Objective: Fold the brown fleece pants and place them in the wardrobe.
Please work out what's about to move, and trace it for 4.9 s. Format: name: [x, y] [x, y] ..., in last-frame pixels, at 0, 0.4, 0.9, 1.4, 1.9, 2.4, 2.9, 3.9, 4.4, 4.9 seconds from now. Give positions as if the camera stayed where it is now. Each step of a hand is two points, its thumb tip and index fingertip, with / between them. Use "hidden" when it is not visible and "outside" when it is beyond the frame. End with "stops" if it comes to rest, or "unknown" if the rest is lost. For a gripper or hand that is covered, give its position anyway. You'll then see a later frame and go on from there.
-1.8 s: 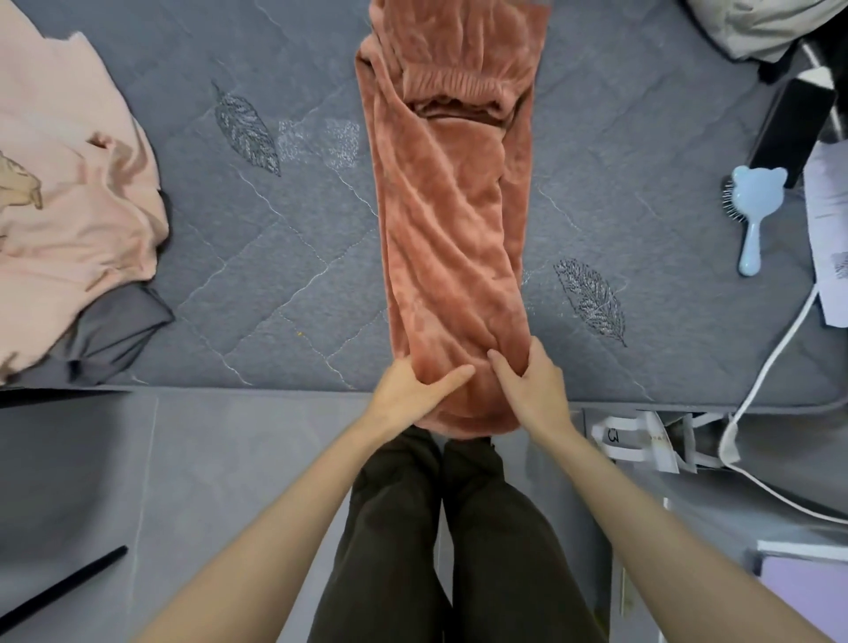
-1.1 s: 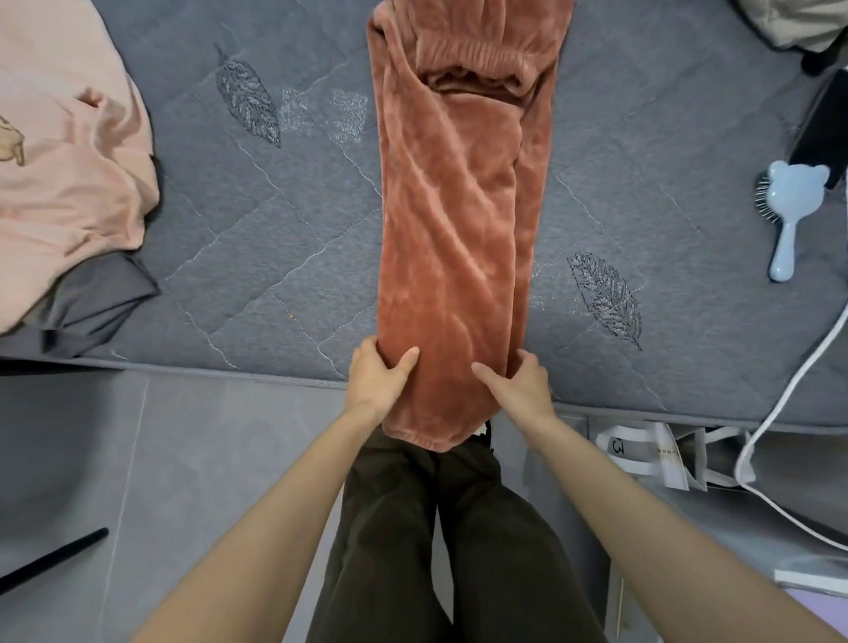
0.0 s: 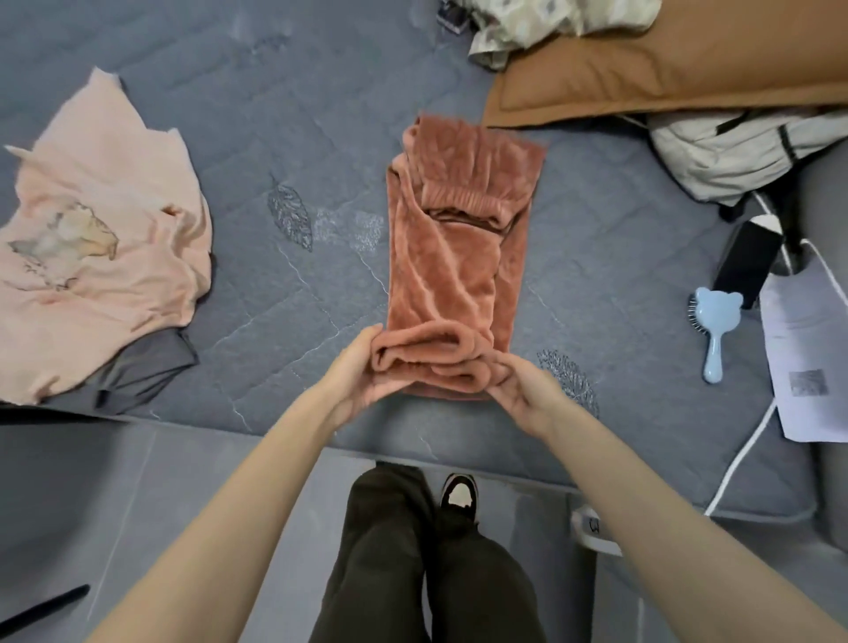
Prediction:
brown fleece pants: [454, 265] [455, 234] [458, 237] [457, 260] [458, 343] [446, 307] [442, 308] [436, 321] [436, 362] outside
left hand: [388, 327]/[412, 343] [433, 279]/[429, 247] [415, 352]/[437, 298] [409, 357]/[420, 344] [398, 337]/[388, 348] [399, 239]/[389, 251] [407, 247]/[407, 225] [429, 291]/[389, 264] [404, 327]/[356, 307] outside
right hand: [485, 359]/[483, 354] [490, 296]/[509, 263] [480, 376]/[467, 304] [493, 369]/[483, 342] [514, 335]/[529, 330] [486, 245]/[527, 230] [473, 256]/[470, 239] [441, 296]/[486, 270] [433, 322]/[469, 264] outside/[155, 500]

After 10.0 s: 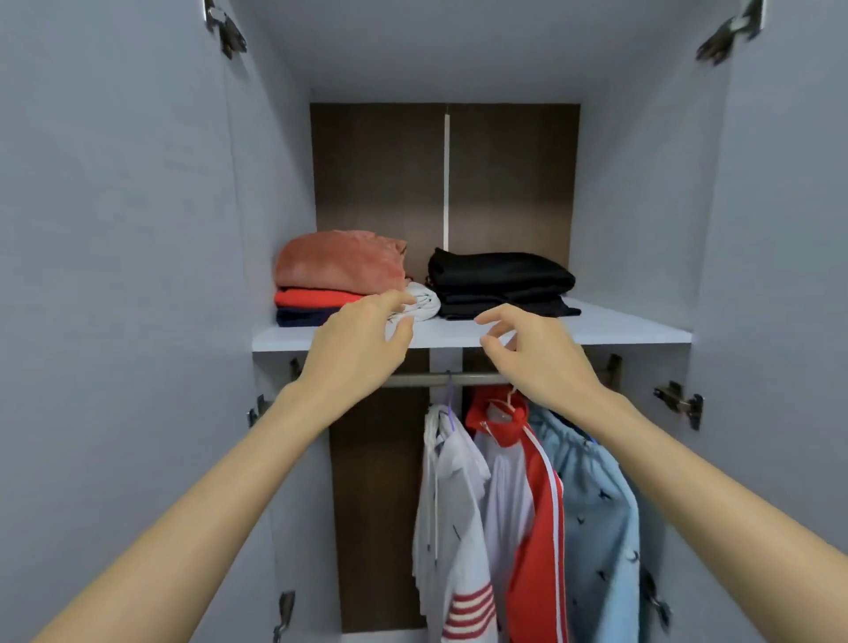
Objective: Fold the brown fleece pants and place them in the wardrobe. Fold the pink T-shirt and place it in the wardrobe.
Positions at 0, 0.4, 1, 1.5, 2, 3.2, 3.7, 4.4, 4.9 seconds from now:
left hand: [406, 315]/[415, 294] [566, 511]/[579, 451] unknown
right hand: [484, 333]/[474, 316] [733, 602]/[693, 548] unknown

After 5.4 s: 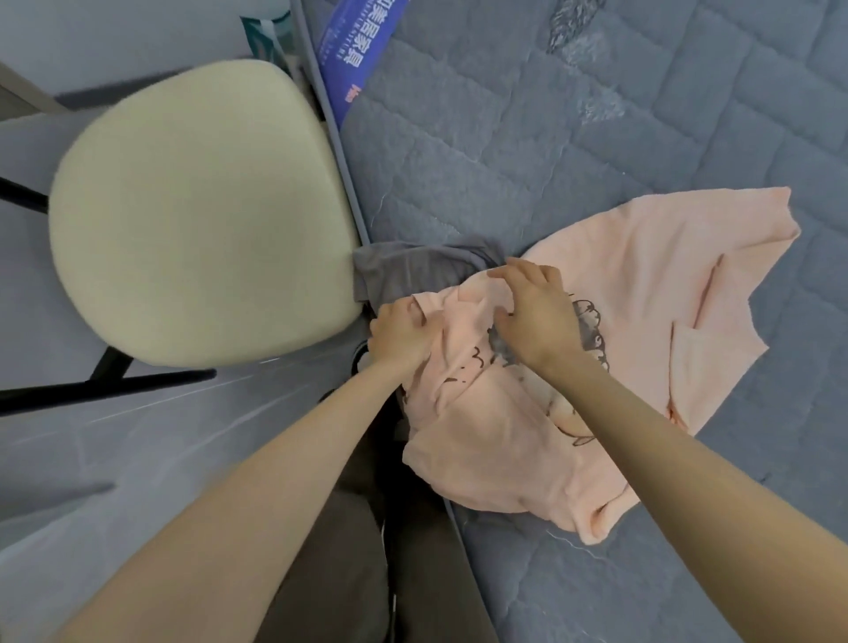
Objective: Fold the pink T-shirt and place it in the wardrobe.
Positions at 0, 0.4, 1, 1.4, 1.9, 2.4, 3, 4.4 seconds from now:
pink T-shirt with cartoon print: [596, 351] [589, 335] [594, 346] [590, 347] [558, 321] [561, 316] [566, 309] [579, 354]
left hand: [441, 311]/[425, 316] [382, 259]/[376, 259] [457, 294]/[439, 278] [435, 266]/[446, 263] [375, 224]/[381, 211] [462, 144]/[445, 133] [466, 133]/[470, 108] [667, 360]/[691, 343]
right hand: [502, 305]/[492, 268] [516, 298]/[517, 301] [484, 303]/[505, 317] [520, 293]/[520, 296] [493, 190]/[486, 155] [498, 160]/[514, 144] [558, 155]/[554, 141] [721, 393]/[717, 386]

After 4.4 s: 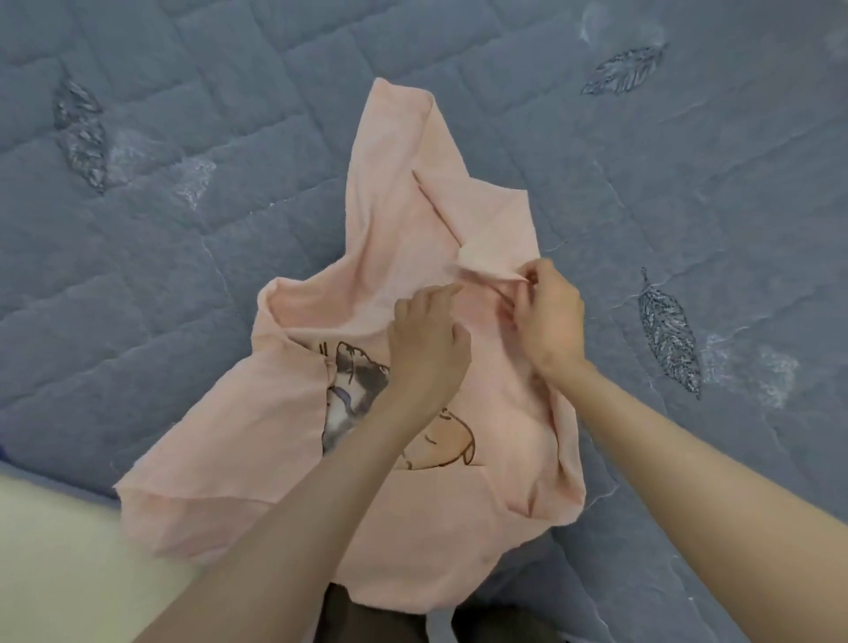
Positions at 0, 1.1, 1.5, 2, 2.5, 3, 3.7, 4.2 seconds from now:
pink T-shirt with cartoon print: [404, 378] [467, 341] [469, 333] [440, 366] [437, 382] [394, 425] [400, 417] [397, 432]
left hand: [450, 321]/[454, 281] [500, 235]/[522, 175] [489, 233]/[492, 190] [360, 361]/[352, 307] [222, 472]/[140, 441] [157, 488]/[140, 502] [178, 506]/[181, 475] [158, 512]/[169, 479]
right hand: [527, 281]/[520, 276] [586, 211]/[586, 212] [590, 236]/[604, 193] [462, 397]/[453, 383] [311, 586]/[315, 542] [276, 593]/[296, 530] [269, 574]/[285, 516] [332, 606]/[314, 561]

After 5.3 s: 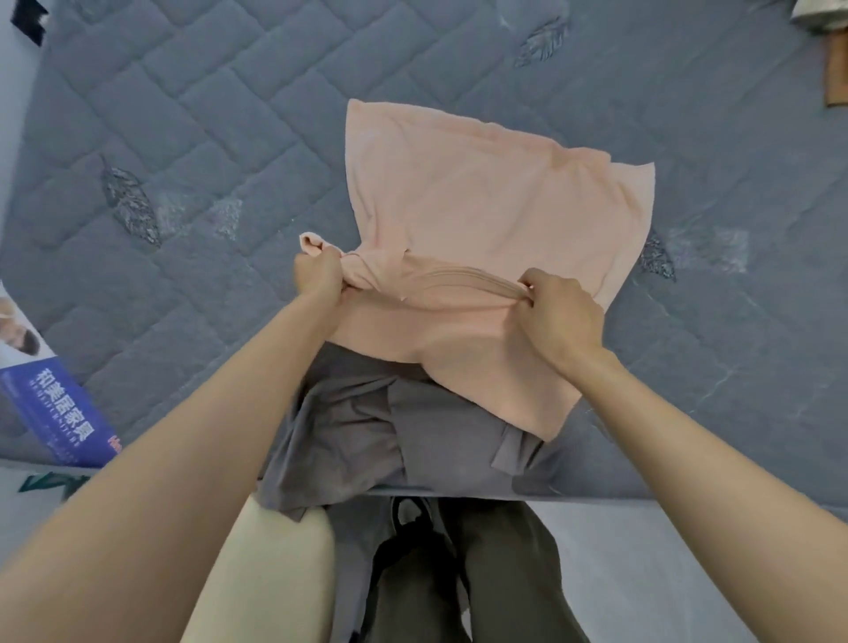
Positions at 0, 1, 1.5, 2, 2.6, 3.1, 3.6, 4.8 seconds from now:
pink T-shirt with cartoon print: [484, 259] [480, 250] [480, 247] [477, 237] [493, 168] [489, 177] [490, 188] [490, 189]
left hand: [331, 257]/[338, 254] [376, 347]/[396, 276] [343, 317]/[400, 280] [319, 314]/[351, 297] [362, 127]/[343, 128] [423, 136]/[415, 113] [371, 193]/[343, 175] [489, 209]/[501, 184]
right hand: [535, 299]/[523, 285] [547, 331]/[571, 336] [531, 346]/[560, 313] [558, 379]/[540, 355] [628, 211]/[626, 197] [560, 181]/[569, 145] [544, 224]/[569, 197] [602, 254]/[613, 260]

